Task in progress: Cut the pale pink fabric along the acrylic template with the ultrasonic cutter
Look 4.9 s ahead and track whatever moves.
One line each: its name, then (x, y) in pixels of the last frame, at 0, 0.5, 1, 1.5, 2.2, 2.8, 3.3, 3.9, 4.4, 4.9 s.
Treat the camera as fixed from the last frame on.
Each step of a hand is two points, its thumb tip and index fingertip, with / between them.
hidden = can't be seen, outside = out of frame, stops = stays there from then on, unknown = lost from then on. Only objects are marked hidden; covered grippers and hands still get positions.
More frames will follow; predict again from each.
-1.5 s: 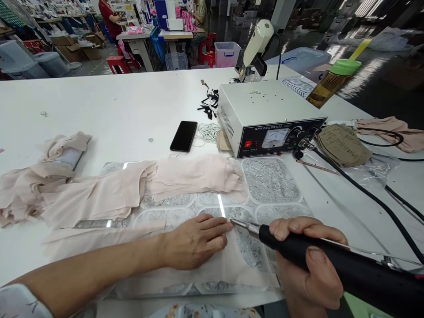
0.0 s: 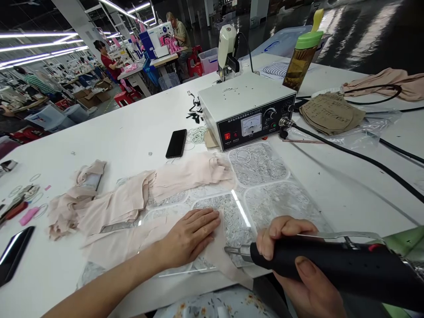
black handheld ultrasonic cutter: (325, 262) (317, 260) (311, 250) (305, 238) (306, 238) (302, 235) (301, 234) (298, 240) (294, 241) (300, 252)
left hand: (212, 237)/(223, 222) (211, 239)/(224, 225) (212, 239)/(223, 227) (212, 240)/(223, 228) (214, 242)/(223, 234) (212, 245)/(221, 238) stops
right hand: (302, 252)/(290, 237) (299, 250)/(286, 238) (302, 244)/(291, 228) (272, 219)/(273, 207) (271, 216)/(274, 206) (271, 217)/(272, 207) (271, 218)/(272, 206) (282, 231)/(281, 219) (273, 229)/(274, 223) (285, 244)/(280, 233)

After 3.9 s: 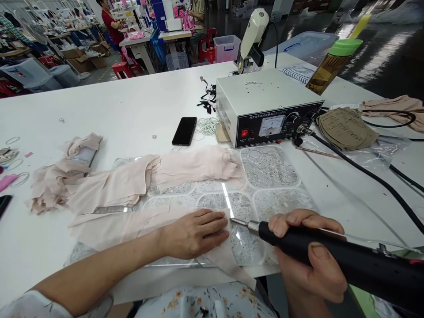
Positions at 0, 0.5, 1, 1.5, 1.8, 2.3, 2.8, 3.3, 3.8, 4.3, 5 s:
black handheld ultrasonic cutter: (331, 253) (331, 254) (340, 267) (348, 270) (346, 269) (337, 260) (331, 257) (324, 251) (324, 250) (337, 275) (339, 288)
pale pink fabric piece: (199, 238) (198, 239) (199, 238) (199, 237) (195, 219) (195, 221) stops
left hand: (219, 243)/(228, 235) (219, 243)/(228, 235) (220, 243)/(229, 235) (219, 241)/(228, 234) (215, 225)/(224, 219) (214, 231)/(224, 221) (213, 235)/(221, 227) (213, 236)/(222, 228) (212, 233)/(222, 226) (215, 247)/(223, 240) (212, 248)/(220, 241)
right hand: (312, 241)/(310, 228) (303, 238)/(306, 231) (320, 256)/(314, 243) (328, 255)/(321, 241) (331, 254)/(323, 239) (310, 244)/(305, 229) (311, 242)/(303, 227) (301, 236)/(297, 222) (298, 233)/(297, 225) (332, 273)/(313, 251) (336, 289)/(320, 267)

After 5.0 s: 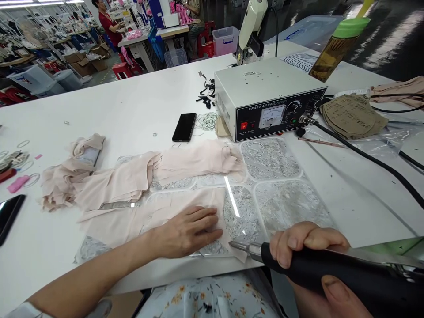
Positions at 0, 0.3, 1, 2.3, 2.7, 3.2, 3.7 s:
black handheld ultrasonic cutter: (335, 271) (330, 271) (324, 264) (309, 252) (313, 252) (307, 246) (303, 240)
right hand: (331, 272)/(316, 252) (330, 269)/(315, 252) (331, 269)/(318, 250) (311, 253)/(300, 236) (308, 252)/(299, 237) (297, 245)/(293, 232) (288, 234)/(286, 225)

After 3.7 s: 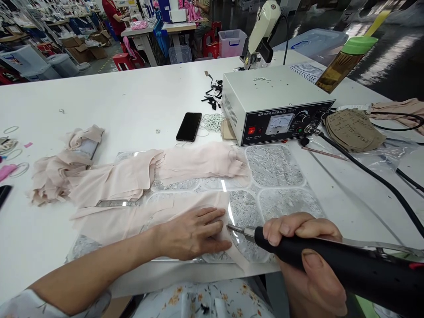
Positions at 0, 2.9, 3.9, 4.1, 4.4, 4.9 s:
black handheld ultrasonic cutter: (330, 257) (243, 264) stops
pale pink fabric piece: (196, 219) (125, 290) (127, 235) (129, 234) (130, 234) (123, 242)
left hand: (218, 246)/(230, 244) (81, 282)/(99, 285) (102, 218)/(87, 231) (100, 217)/(96, 221) (119, 220)/(119, 219) (103, 224)/(102, 235)
right hand: (306, 247)/(303, 238) (166, 264)/(179, 275) (156, 212)/(164, 221) (161, 208)/(164, 210) (160, 210)/(159, 212) (159, 212)/(155, 214)

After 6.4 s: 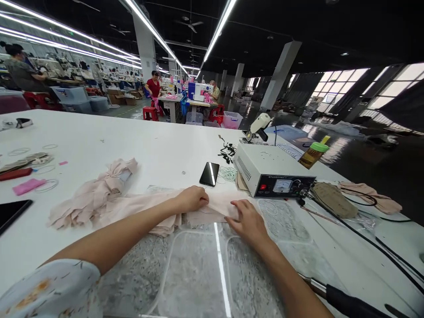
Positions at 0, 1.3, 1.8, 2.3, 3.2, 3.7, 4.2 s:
black handheld ultrasonic cutter: (303, 290) (303, 290) (380, 308) (355, 278) (303, 220) (302, 222) (298, 222)
pale pink fabric piece: (217, 205) (204, 284) (207, 280) (204, 278) stops
right hand: (227, 213)/(231, 204) (291, 305)/(284, 300) outside/(366, 301) (400, 315)/(379, 291) (315, 251)/(308, 242) (313, 248)/(308, 241) (306, 245)/(304, 240)

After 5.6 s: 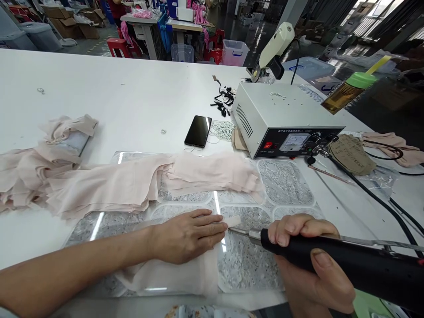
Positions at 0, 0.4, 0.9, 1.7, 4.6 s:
black handheld ultrasonic cutter: (335, 256) (337, 257) (352, 267) outside hidden
pale pink fabric piece: (179, 265) (180, 266) (182, 267) (186, 248) (200, 231)
left hand: (215, 246)/(226, 238) (215, 246)/(225, 238) (195, 256)/(206, 241) (208, 231)/(216, 224) (227, 270)/(233, 254)
right hand: (318, 249)/(308, 238) (320, 248)/(311, 239) (318, 246)/(314, 233) (373, 295)/(358, 276) unknown

